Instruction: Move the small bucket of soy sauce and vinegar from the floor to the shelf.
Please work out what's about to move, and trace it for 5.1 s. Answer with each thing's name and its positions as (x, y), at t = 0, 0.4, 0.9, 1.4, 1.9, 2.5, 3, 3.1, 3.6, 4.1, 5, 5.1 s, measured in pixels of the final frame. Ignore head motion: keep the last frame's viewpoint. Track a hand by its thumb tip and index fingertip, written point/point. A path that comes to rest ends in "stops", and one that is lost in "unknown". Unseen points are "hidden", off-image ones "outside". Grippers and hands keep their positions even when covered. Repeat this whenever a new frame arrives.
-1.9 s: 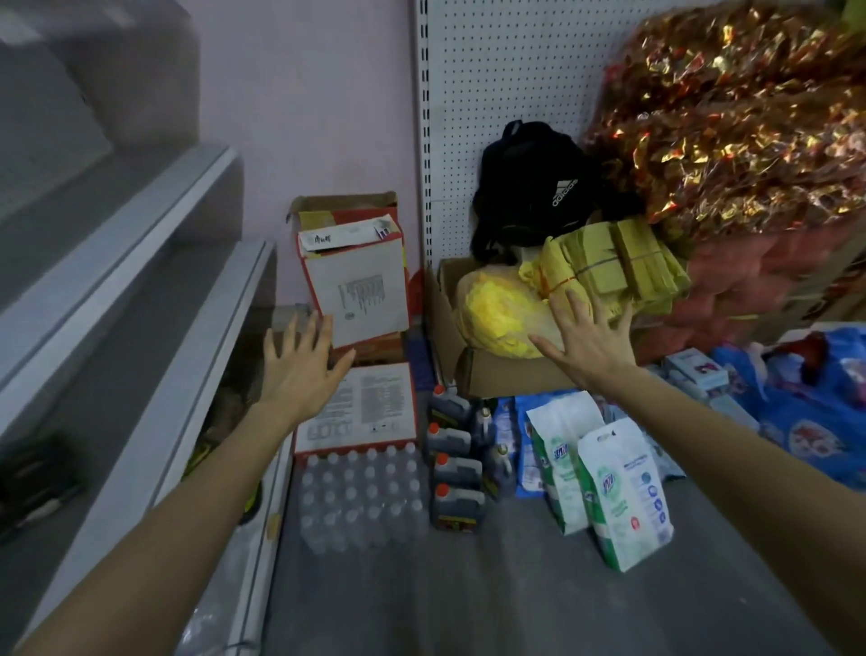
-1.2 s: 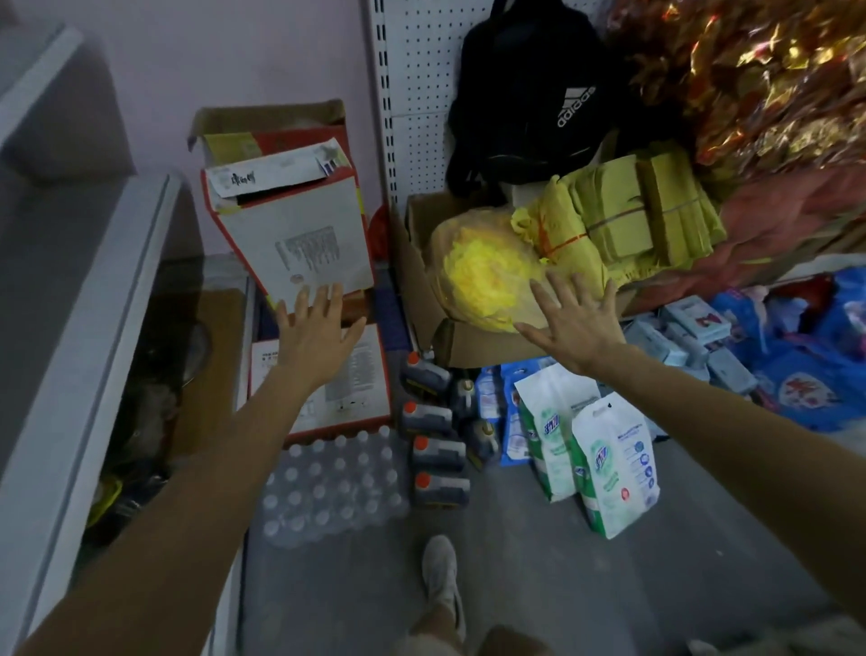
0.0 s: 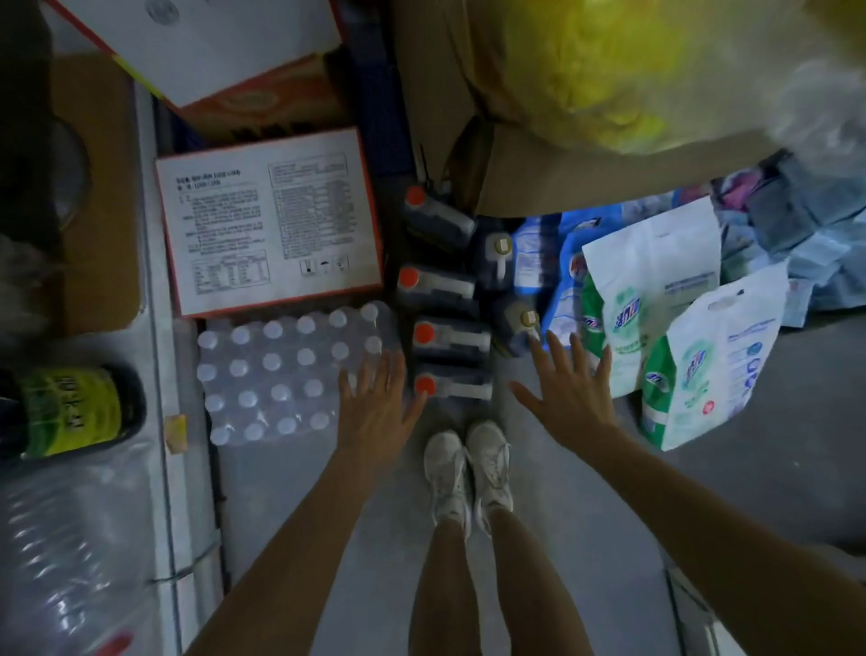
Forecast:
red-capped dark vinegar jug: (452, 384) (452, 384) (452, 387) (448, 380) (431, 347) (401, 210) hidden hidden hidden hidden hidden hidden
left hand: (423, 387)/(392, 387) (427, 426)/(414, 375) (422, 416)/(418, 381) (425, 410)/(402, 344) (412, 393)/(384, 312) (327, 264)/(231, 89) unknown
right hand: (511, 386)/(540, 368) (470, 388)/(488, 367) (455, 400)/(464, 385) (453, 398)/(472, 390) (441, 366)/(460, 345) (405, 112)/(433, 44) unknown

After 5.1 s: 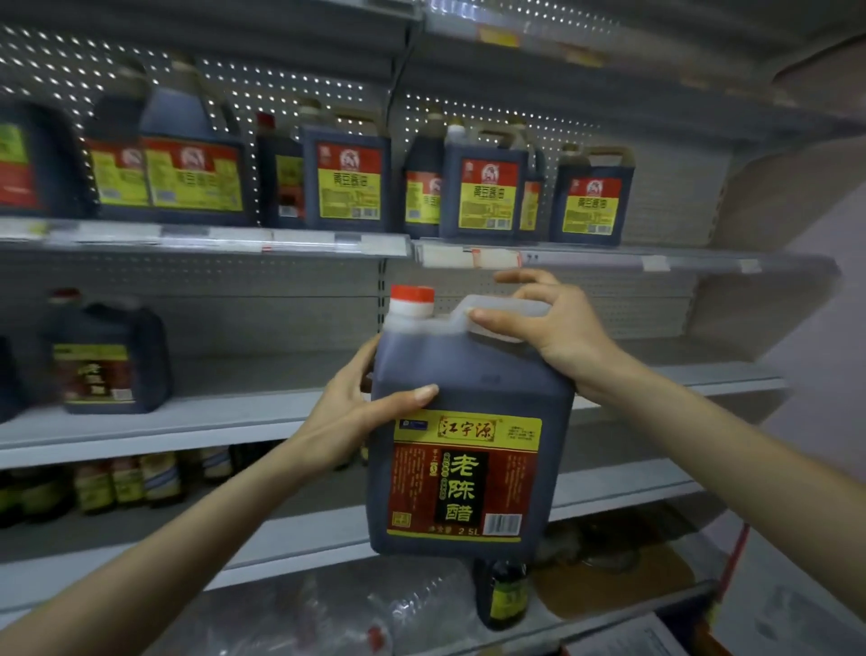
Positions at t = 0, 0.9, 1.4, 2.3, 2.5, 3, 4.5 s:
red-capped dark vinegar jug: (467, 433) (174, 391) (224, 348) (219, 338) (216, 338) (201, 338) (208, 349)
left hand: (430, 397)/(415, 338) (152, 386)/(180, 346) (206, 352)/(203, 319) (210, 330)/(207, 307) (210, 334)/(202, 302) (196, 322)/(189, 285) (371, 365)/(384, 337)
right hand: (474, 318)/(498, 330) (200, 335)/(231, 343) (227, 311)/(244, 311) (229, 298)/(245, 300) (229, 303)/(246, 296) (230, 303)/(250, 303) (499, 438)/(558, 399)

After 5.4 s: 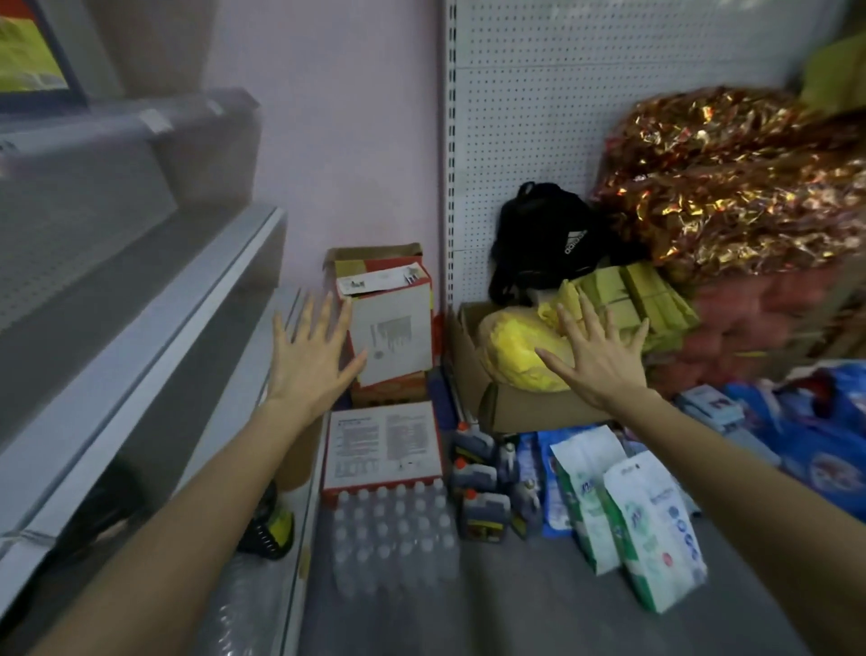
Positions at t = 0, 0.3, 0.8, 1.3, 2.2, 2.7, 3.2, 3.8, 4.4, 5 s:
red-capped dark vinegar jug: (484, 515) (484, 515) (484, 515) (484, 515) (484, 515) (484, 515) (484, 513) (483, 509) (483, 433) (458, 337)
left hand: (368, 346)/(346, 290) (428, 326)/(412, 281) (467, 342)/(448, 313) (449, 342)/(437, 321) (460, 424)/(445, 425) (476, 477)/(461, 479) (475, 509)/(470, 483) (469, 515)/(463, 487) (472, 437)/(465, 415) (451, 333)/(432, 313)
right hand: (537, 350)/(559, 301) (575, 332)/(593, 293) (567, 347)/(574, 320) (546, 349)/(558, 332) (526, 425)/(538, 412) (501, 484)/(512, 481) (488, 506)/(494, 502) (486, 497)/(495, 493) (484, 417)/(491, 413) (463, 309)/(468, 303)

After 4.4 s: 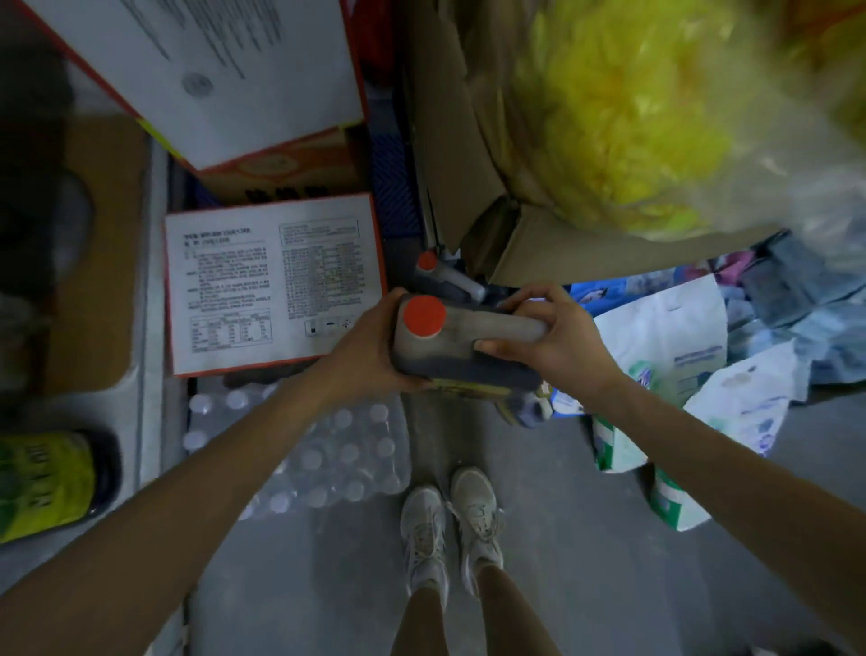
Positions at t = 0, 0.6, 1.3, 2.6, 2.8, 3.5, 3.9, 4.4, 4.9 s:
red-capped dark vinegar jug: (468, 346) (347, 69) hidden hidden hidden hidden hidden hidden hidden

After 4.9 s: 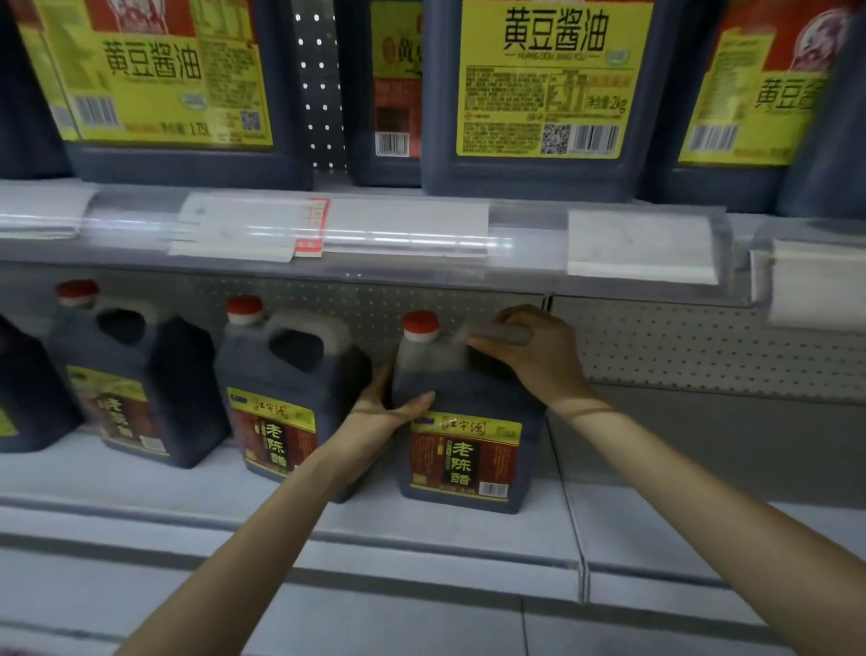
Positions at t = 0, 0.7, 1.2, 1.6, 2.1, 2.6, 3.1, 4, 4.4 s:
left hand: (432, 399)/(420, 358) (319, 394)/(290, 326) (267, 497)/(272, 381) (460, 570)/(440, 418) outside unknown
right hand: (470, 339)/(488, 336) (512, 386)/(550, 340) (648, 640)/(707, 483) outside unknown

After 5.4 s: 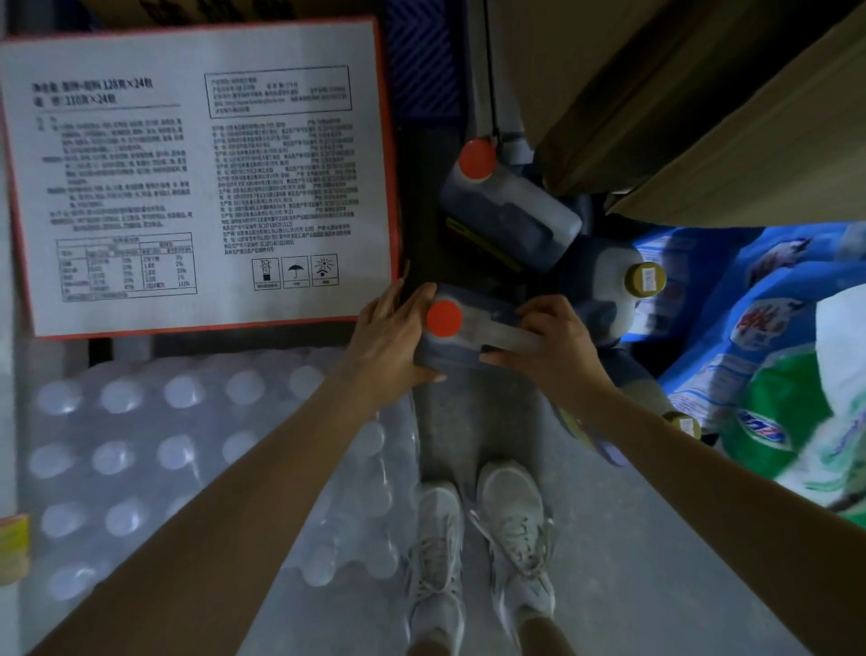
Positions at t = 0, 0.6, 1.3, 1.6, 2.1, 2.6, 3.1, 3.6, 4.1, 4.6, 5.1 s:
left hand: (447, 371)/(429, 274) (443, 393)/(416, 261) unknown
right hand: (485, 358)/(509, 340) (496, 358)/(531, 325) unknown

